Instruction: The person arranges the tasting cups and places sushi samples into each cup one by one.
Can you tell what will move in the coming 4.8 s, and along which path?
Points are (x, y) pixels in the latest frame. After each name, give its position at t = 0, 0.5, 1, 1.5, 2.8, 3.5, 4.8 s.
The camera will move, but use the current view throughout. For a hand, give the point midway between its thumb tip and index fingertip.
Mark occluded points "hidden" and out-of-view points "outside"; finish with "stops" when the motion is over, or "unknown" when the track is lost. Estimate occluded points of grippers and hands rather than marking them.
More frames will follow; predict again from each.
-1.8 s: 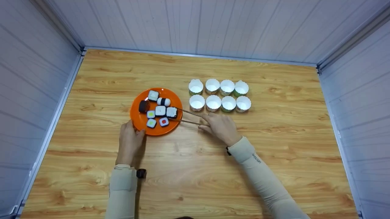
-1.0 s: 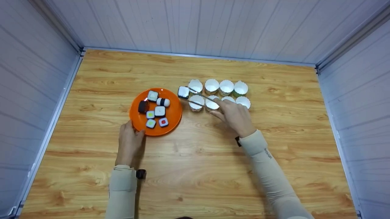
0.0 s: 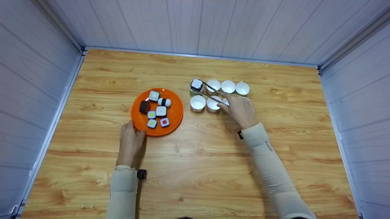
metal tongs: (214, 96) (214, 96) (213, 96) (212, 96) (182, 106) (181, 106) (212, 95)
white nigiri with black band: (164, 102) (164, 102) (164, 102) (164, 102) (164, 102) (164, 101) (196, 86)
right hand: (217, 98) (217, 99) (217, 98) (217, 101) (190, 111) (190, 113) (217, 100)

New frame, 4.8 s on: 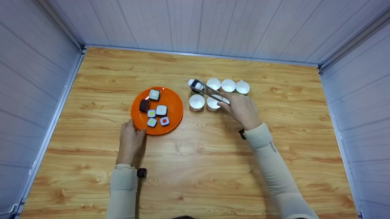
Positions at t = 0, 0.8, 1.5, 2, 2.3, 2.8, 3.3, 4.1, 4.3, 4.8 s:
metal tongs: (212, 94) (228, 91) (229, 92) (228, 92) (220, 94) (192, 108) (182, 115) (179, 115) (180, 115) (193, 108)
white nigiri with black band: (196, 85) (213, 82) (213, 86) stops
square sushi roll with pale center: (161, 111) (161, 111) (161, 111) (161, 111) (161, 111) (161, 111) (161, 111) (162, 110) (161, 109) (171, 101)
right hand: (217, 99) (233, 100) (233, 100) (231, 100) (225, 102) (200, 113) (188, 117) (186, 118) (186, 117) (197, 113)

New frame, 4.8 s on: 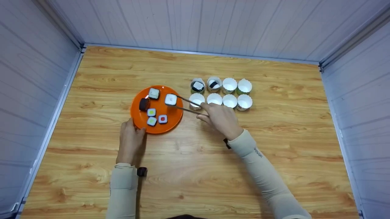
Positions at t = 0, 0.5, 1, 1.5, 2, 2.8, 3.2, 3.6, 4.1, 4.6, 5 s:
metal tongs: (193, 107) (214, 96) (237, 92) (246, 94) (246, 94) (244, 93) (238, 92) (224, 93) (191, 110) (184, 123) (182, 124)
square sushi roll with pale center: (171, 100) (195, 87) (221, 79) (230, 82) (230, 83) stops
right hand: (197, 111) (219, 102) (242, 98) (250, 100) (249, 100) (248, 100) (245, 100) (229, 100) (199, 114) (191, 126) (189, 127)

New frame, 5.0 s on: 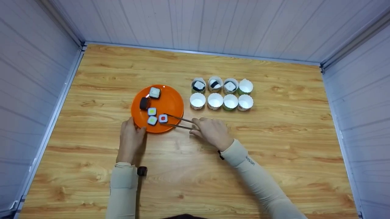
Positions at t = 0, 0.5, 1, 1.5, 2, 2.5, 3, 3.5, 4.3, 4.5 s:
metal tongs: (183, 123) (185, 122) (204, 109) (231, 98) (257, 96) (261, 99) (261, 98) (259, 98) (224, 103) (204, 106)
small sushi roll with red center: (163, 119) (164, 116) (183, 99) (211, 86) (242, 81) (246, 85) (244, 89) stops
right hand: (190, 126) (191, 124) (210, 113) (235, 104) (260, 103) (264, 106) (264, 106) (263, 106) (229, 108) (211, 113)

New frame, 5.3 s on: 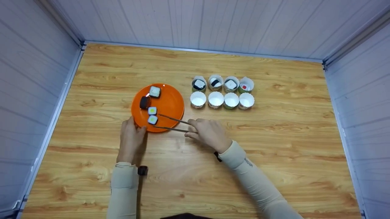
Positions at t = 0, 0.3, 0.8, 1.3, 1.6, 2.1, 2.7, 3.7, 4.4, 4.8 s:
metal tongs: (175, 125) (172, 125) (171, 125) (175, 124) (184, 119) (207, 109) (216, 107) (213, 107) (186, 112) (173, 116)
small sushi roll with green center: (153, 120) (153, 120) (153, 120) (156, 119) (165, 112) (188, 98) (198, 97) stops
right hand: (185, 128) (181, 129) (180, 129) (183, 127) (192, 123) (213, 113) (221, 112) (219, 113) (193, 117) (180, 119)

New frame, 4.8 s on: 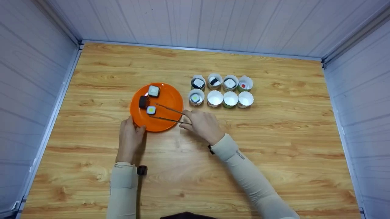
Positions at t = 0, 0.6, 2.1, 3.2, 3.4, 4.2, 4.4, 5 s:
metal tongs: (172, 115) (169, 115) (194, 110) (230, 107) (230, 107) (225, 105) (216, 104) (176, 107)
small sushi roll with yellow center: (151, 110) (152, 110) (175, 101) (213, 96) (213, 96) (217, 99) stops
right hand: (179, 118) (177, 120) (201, 115) (234, 113) (236, 115) (230, 112) (222, 110) (185, 111)

